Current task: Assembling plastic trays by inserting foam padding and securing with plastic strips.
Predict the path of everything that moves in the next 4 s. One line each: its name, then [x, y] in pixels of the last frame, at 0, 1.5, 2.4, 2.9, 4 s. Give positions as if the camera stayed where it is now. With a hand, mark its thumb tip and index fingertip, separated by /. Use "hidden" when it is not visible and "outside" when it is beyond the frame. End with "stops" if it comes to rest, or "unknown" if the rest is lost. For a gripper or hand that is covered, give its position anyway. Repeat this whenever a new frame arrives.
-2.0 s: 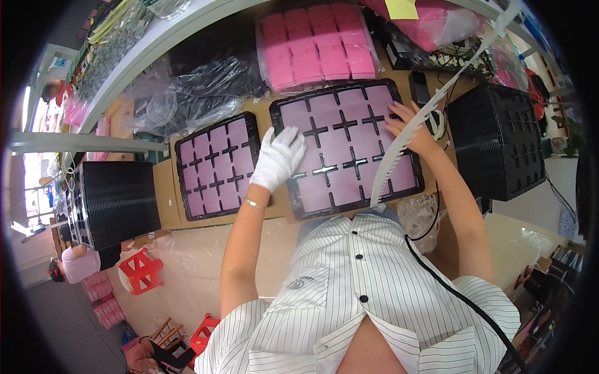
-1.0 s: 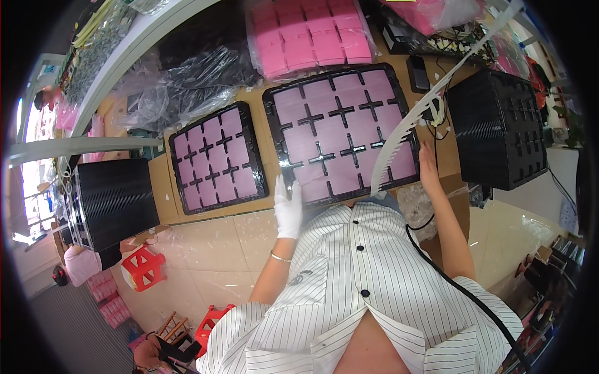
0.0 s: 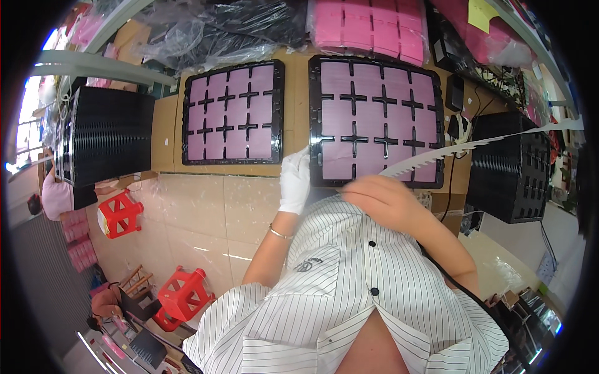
black plastic tray: [374, 122] [364, 119] [364, 119] [373, 119] [234, 118]
pink foam sheet: [374, 122] [370, 114] [369, 120] [374, 119] [235, 118]
left hand: [306, 158]/[305, 148] [303, 168]/[310, 159] [299, 167]/[300, 156] [321, 160]/[308, 153] [272, 126]/[257, 110]
right hand: [365, 198]/[359, 192] [351, 166]/[346, 163] [348, 183]/[335, 166] [482, 185]/[475, 159] [472, 165]/[468, 159]

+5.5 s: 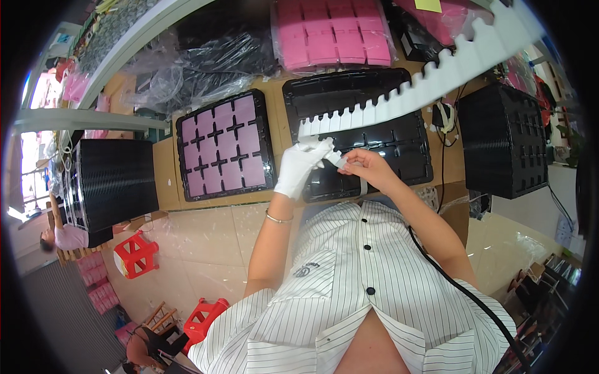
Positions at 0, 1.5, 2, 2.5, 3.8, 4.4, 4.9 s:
long white notched strip: [398, 103] [379, 102] [371, 111] [358, 104] [379, 60] [399, 85] [430, 111]
left hand: [326, 142]/[325, 146] [319, 167]/[321, 173] [303, 160]/[306, 162] [276, 145]/[279, 146] [299, 104]/[298, 98] [316, 70]/[316, 76] [339, 120]/[340, 121]
right hand: [346, 166]/[342, 162] [348, 183]/[346, 185] [326, 177]/[326, 172] [317, 98]/[318, 95] [324, 111]/[316, 106] [339, 91]/[332, 90] [350, 132]/[353, 125]

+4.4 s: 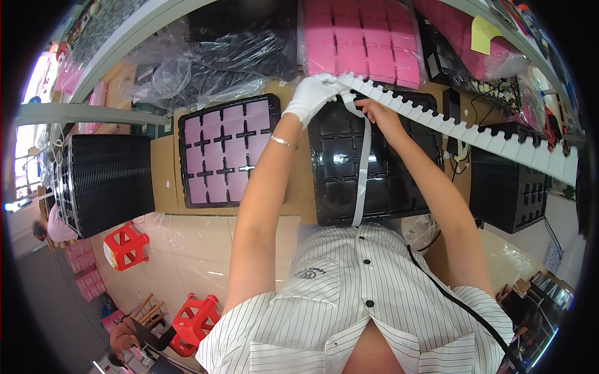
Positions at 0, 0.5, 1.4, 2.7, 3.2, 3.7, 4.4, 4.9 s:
long white notched strip: [435, 122] [456, 154] [420, 111] [416, 124] [404, 148] [409, 156] [404, 161] [419, 145]
left hand: [346, 84]/[344, 90] [364, 143]/[364, 143] [351, 147]/[352, 152] [346, 181]/[344, 189] [320, 197]/[322, 197] [309, 209]/[312, 206] [311, 204]/[311, 203] [346, 192]/[347, 191]
right hand: [364, 108]/[356, 106] [373, 156]/[376, 148] [412, 106]/[416, 105] [380, 176]/[378, 176] [344, 206]/[345, 204] [344, 189]/[348, 187] [341, 198]/[345, 195] [358, 198]/[355, 196]

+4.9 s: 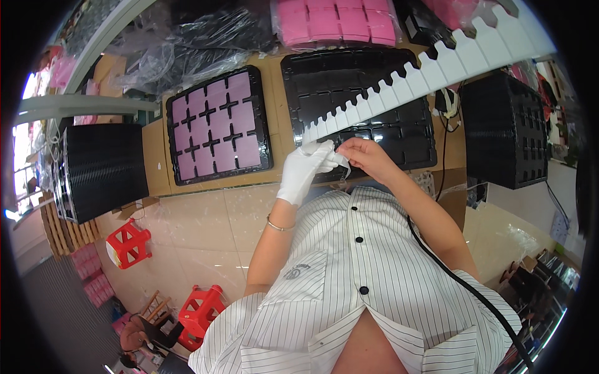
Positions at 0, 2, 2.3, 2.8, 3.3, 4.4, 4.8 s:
long white notched strip: [398, 93] [425, 58] [446, 58] [435, 65] [482, 103] [505, 109] [505, 109]
small white backing scrap: hidden [429, 155] [443, 199] hidden hidden hidden hidden
left hand: [327, 146]/[330, 148] [357, 139]/[357, 140] [362, 146]/[360, 147] [388, 147]/[389, 144] [365, 168]/[377, 159] [341, 156]/[353, 154] [340, 154]/[352, 152]
right hand: [342, 153]/[339, 153] [428, 158]/[427, 155] [447, 195]/[444, 195] [468, 131]/[466, 129] [377, 37]/[377, 30] [361, 42]/[359, 31] [360, 39]/[362, 34]

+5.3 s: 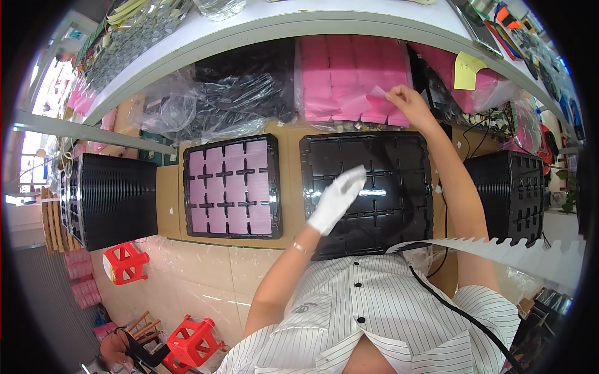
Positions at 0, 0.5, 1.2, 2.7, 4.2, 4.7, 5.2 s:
black plastic tray: [367, 193] [367, 193] [365, 194] [367, 195] [231, 186] stops
pink foam sheet: [356, 86] [372, 157] [366, 195] [367, 196] [229, 186] stops
long white notched strip: [487, 250] [487, 250] [487, 250] [487, 250] [487, 250] [487, 250] [423, 214]
left hand: [362, 183]/[359, 169] [333, 161]/[338, 153] [332, 228]/[304, 208] [326, 225]/[307, 197] [282, 201]/[263, 182] [332, 214]/[315, 193] [341, 202]/[340, 205]
right hand: [385, 97]/[387, 98] [435, 147]/[418, 145] [416, 211]/[425, 196] [416, 222]/[421, 193] [439, 215]/[442, 201] [417, 219]/[414, 212] [359, 228]/[358, 221]

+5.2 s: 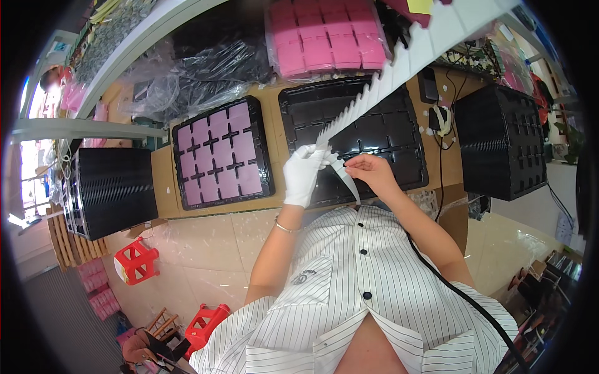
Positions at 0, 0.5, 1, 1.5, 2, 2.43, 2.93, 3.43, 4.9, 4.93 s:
long white notched strip: [379, 91] [315, 76] [319, 96] [310, 93] [326, 95] [337, 103] [336, 95] [332, 97] [383, 85] [382, 85]
left hand: [324, 144]/[325, 149] [268, 146]/[270, 145] [268, 148]/[269, 143] [268, 146]/[270, 142] [275, 145]/[276, 141] [282, 145]/[283, 141] [281, 145]/[282, 140] [281, 144]/[283, 138] [313, 139]/[317, 138] [314, 139]/[317, 138]
right hand: [348, 171]/[347, 165] [318, 138]/[319, 135] [312, 109]/[313, 105] [313, 110]/[315, 107] [316, 101]/[314, 91] [314, 108]/[318, 105] [313, 101]/[318, 99] [314, 104]/[317, 102] [388, 94]/[392, 93] [387, 93]/[392, 93]

